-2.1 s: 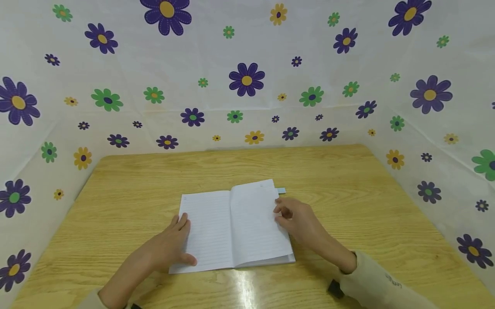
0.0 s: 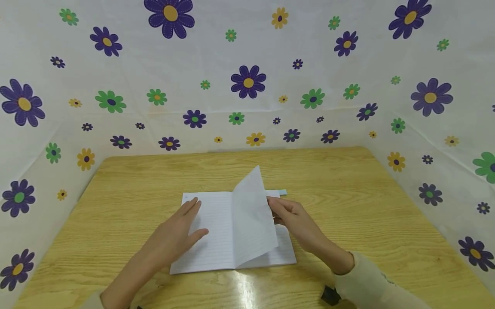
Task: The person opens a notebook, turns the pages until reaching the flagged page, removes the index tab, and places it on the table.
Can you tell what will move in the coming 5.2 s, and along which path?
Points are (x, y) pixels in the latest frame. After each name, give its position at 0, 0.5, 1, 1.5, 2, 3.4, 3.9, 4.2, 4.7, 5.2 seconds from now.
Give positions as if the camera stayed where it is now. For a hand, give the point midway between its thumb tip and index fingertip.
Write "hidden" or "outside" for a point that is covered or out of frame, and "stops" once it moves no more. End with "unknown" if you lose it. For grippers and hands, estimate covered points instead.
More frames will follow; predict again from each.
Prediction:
white lined notebook page: (252, 219) (248, 218) (243, 217) (234, 216) (224, 216) (207, 231) stops
left hand: (206, 214) (212, 200) (220, 196) (230, 195) (229, 197) (196, 229) (194, 235) (194, 236) (197, 238) (198, 238)
right hand: (267, 198) (260, 199) (252, 202) (242, 206) (234, 213) (238, 235) (253, 230) (272, 222) stops

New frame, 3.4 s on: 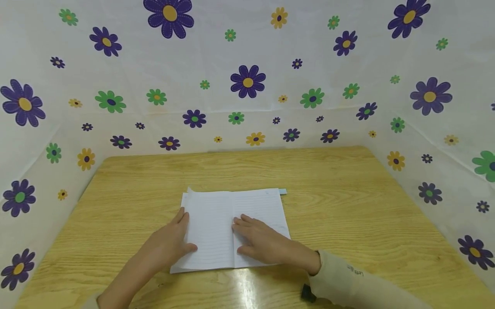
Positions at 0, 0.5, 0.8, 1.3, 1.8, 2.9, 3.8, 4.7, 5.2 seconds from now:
white lined notebook page: (259, 225) (259, 225) (259, 225) (259, 225) (257, 226) (253, 223) (251, 219) (246, 213) (242, 211)
left hand: (196, 228) (194, 234) (194, 235) (197, 237) stops
right hand: (238, 235) (253, 229) (272, 221) (277, 219) (275, 221) (276, 223) (278, 201) (269, 199) (263, 196)

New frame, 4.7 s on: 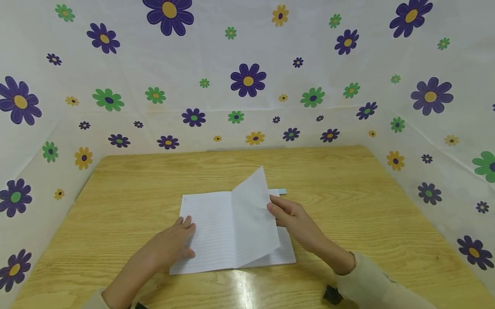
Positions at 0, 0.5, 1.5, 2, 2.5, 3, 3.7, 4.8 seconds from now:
white lined notebook page: (253, 219) (249, 217) (241, 217) (235, 218) (224, 218) (207, 224) (207, 231) (207, 231)
right hand: (269, 199) (263, 196) (250, 206) (241, 210) (233, 217) (229, 222) (230, 228) (239, 236)

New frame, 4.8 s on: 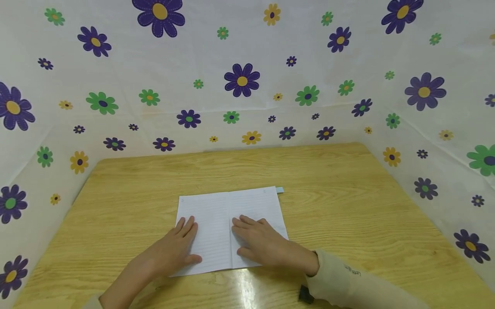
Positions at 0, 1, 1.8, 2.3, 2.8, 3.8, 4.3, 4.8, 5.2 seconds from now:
white lined notebook page: (257, 226) (257, 226) (255, 226) (255, 227) (255, 226) (254, 221) (252, 218) (247, 218) (242, 217)
right hand: (236, 236) (271, 222) (273, 225) (275, 225) (276, 222) (275, 201) (269, 202) (261, 199) (254, 200)

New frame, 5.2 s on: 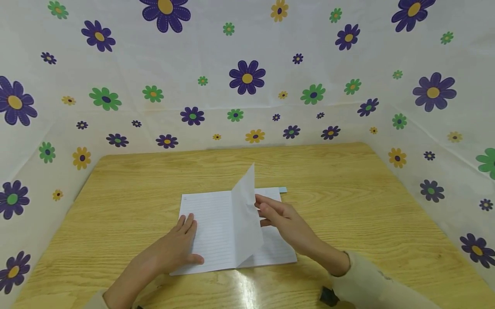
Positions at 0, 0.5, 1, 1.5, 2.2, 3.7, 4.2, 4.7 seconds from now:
white lined notebook page: (247, 217) (241, 217) (234, 218) (225, 217) (204, 227) (207, 230) stops
right hand: (258, 199) (249, 205) (242, 210) (233, 216) (226, 226) (235, 237) (247, 237) (260, 229)

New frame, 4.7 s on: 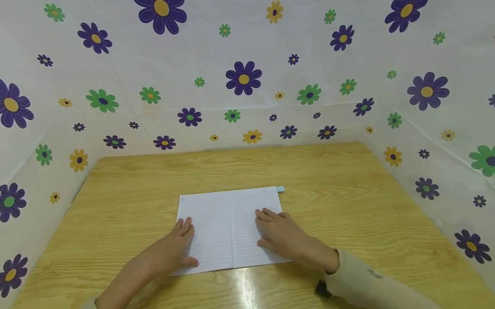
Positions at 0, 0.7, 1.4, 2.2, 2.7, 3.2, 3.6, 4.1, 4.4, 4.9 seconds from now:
right hand: (258, 228) (274, 224) (277, 224) (279, 222) (274, 213) (275, 199) (274, 201) (273, 201) (272, 200) (269, 199)

